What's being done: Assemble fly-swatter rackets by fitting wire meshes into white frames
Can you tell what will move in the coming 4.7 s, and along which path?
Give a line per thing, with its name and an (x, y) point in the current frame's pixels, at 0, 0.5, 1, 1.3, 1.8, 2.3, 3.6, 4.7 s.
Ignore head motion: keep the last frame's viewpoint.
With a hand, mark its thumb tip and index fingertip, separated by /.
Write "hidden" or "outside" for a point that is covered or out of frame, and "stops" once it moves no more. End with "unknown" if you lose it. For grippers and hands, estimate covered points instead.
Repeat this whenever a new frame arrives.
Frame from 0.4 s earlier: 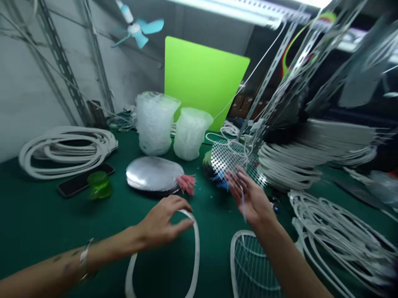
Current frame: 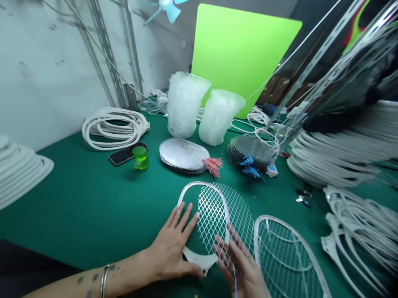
white racket frame: (203, 222) (203, 213) stops
wire mesh with blue lead: (225, 219) (208, 222) (207, 217) (205, 215) (207, 218) (206, 217) (208, 214) (205, 208)
left hand: (199, 276)/(198, 213) (173, 211)/(175, 202) (188, 210)/(188, 213) (200, 218)/(202, 207) (207, 220)/(206, 198) unknown
right hand: (229, 238)/(231, 228) (205, 228)/(209, 224) (205, 224)/(204, 223) (203, 224)/(203, 226) (205, 226)/(204, 227) (204, 227)/(204, 227) (208, 225)/(206, 226) (201, 239)/(199, 207)

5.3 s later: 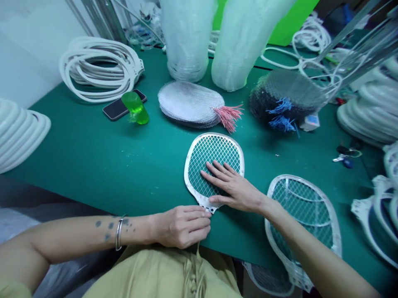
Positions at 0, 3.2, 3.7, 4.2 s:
clear ribbed plastic spacer: hidden (235, 170) (219, 169) (215, 169)
left hand: (205, 233)/(210, 232) (197, 143)/(190, 153) (216, 129)/(216, 131) (213, 129)/(214, 134)
right hand: (210, 201)/(201, 172) (226, 193)/(221, 196) (214, 182)/(213, 187) (212, 181)/(212, 186)

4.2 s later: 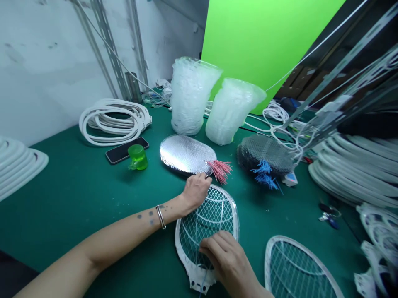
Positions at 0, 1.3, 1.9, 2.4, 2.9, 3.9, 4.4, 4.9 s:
clear ribbed plastic spacer: (208, 227) (205, 231) (205, 231) (205, 233) (205, 235) (207, 224) (208, 224) (207, 229)
left hand: (206, 181)/(208, 185) (209, 185)/(208, 186) (208, 185)/(208, 186) (208, 185)/(211, 187) (206, 185)/(210, 188) (188, 278)/(196, 282) (182, 297)/(202, 296) (186, 282)/(206, 264)
right hand: (205, 246)/(204, 251) (205, 254)/(202, 259) (203, 259)/(199, 262) (215, 189)/(221, 191) (214, 189)/(221, 192) outside (207, 283)/(216, 293) (205, 280)/(213, 262)

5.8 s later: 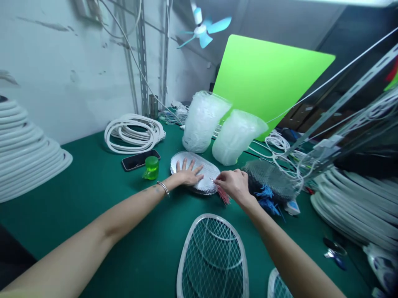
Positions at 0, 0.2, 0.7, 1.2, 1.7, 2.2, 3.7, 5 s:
fine silver mesh with red lead: (195, 171) (195, 171) (196, 169) (221, 280) (220, 275) (217, 273) (213, 263) (213, 266)
left hand: (205, 175)/(202, 165) (205, 175)/(201, 165) (190, 167)/(196, 162) (196, 281)/(218, 283) (190, 279)/(213, 283) (186, 293)/(212, 276) (233, 267)/(232, 233) (204, 249)/(217, 234)
right hand: (215, 180)/(218, 182) (213, 179)/(218, 180) (219, 159)/(218, 170) outside outside outside outside/(237, 293) outside/(203, 252)

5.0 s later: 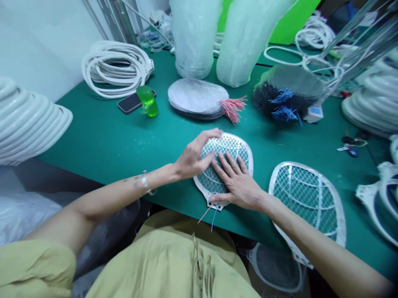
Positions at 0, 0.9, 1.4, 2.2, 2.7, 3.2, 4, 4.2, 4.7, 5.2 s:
white racket frame fitted with mesh: (307, 207) (307, 207) (307, 207) (307, 207) (307, 207) (298, 191) (272, 145) (230, 160) (225, 170) (224, 170)
left hand: (212, 152)/(224, 139) (207, 221)/(206, 224) (211, 220)/(209, 224) (224, 155)/(226, 140) (229, 164)/(235, 146) (231, 163)/(237, 152) (254, 119)/(247, 122) (210, 129)/(210, 130) (208, 135)/(205, 144) (204, 137)/(203, 144)
right hand: (210, 199)/(213, 159) (212, 204)/(212, 160) (212, 202)/(211, 160) (217, 186)/(219, 159) (246, 174)/(261, 152) unknown

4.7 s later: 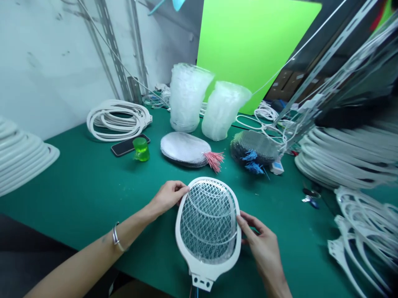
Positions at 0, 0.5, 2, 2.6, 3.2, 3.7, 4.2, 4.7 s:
left hand: (193, 187)/(189, 193) (189, 187)/(188, 192) (188, 189)/(185, 194) (187, 191)/(183, 197) (187, 190)/(183, 197) (187, 190)/(183, 197) (187, 191)/(183, 197) (184, 200)/(180, 205)
right hand: (238, 214)/(238, 214) (236, 213)/(236, 213) (236, 214)/(237, 217) (237, 215)/(237, 221) (236, 215)/(237, 223) (235, 215)/(236, 224) (236, 217)/(237, 222) (235, 220)/(236, 226)

